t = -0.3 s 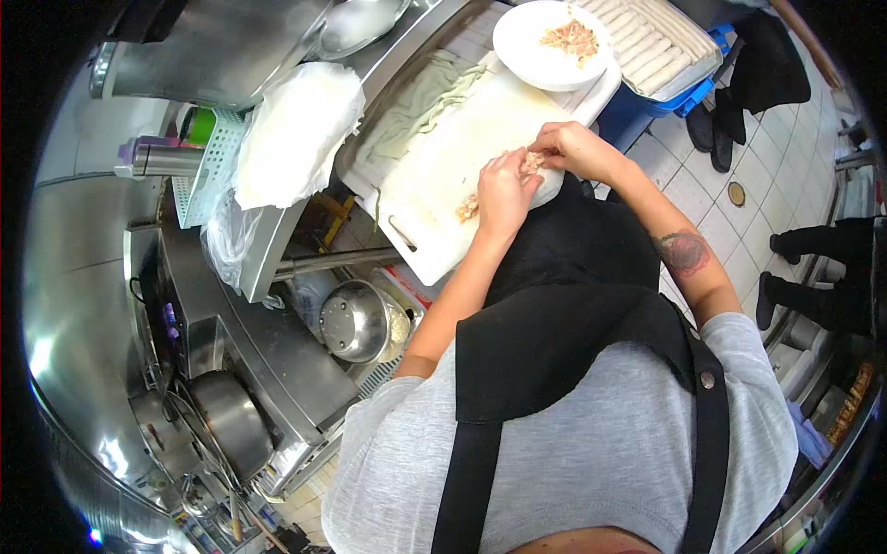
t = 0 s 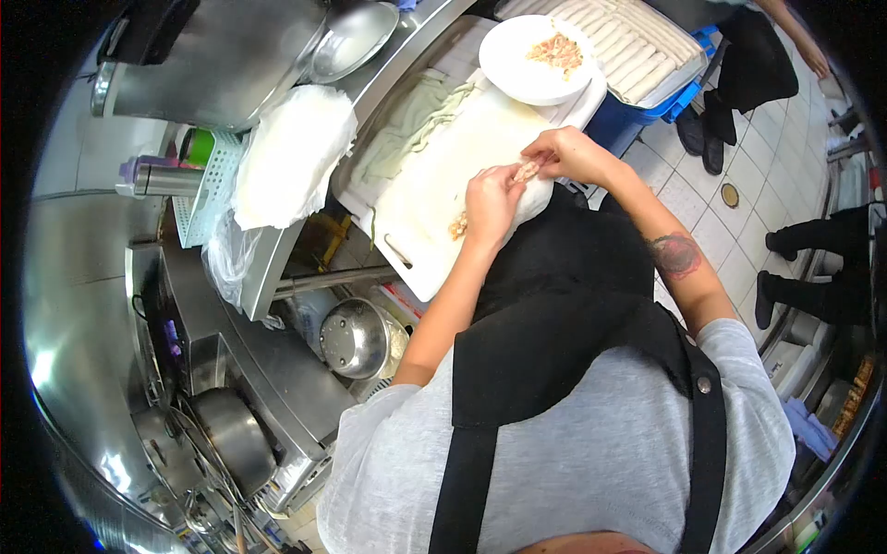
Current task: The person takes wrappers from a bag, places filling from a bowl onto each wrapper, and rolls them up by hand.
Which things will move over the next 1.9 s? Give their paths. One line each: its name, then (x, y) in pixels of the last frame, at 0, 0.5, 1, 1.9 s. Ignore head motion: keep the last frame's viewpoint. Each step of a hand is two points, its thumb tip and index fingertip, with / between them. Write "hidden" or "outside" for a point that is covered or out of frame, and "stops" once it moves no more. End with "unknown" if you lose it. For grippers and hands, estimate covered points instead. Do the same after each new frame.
strip of pink meat filling: (506, 186) (495, 195) (478, 210) (497, 196)
left hand: (524, 188)/(519, 168) (477, 213)/(469, 201) (460, 225)/(452, 215) (446, 239)/(437, 224)
right hand: (545, 176)/(528, 153) (515, 192)/(512, 177) (501, 208)/(496, 194) (538, 164)/(526, 155)

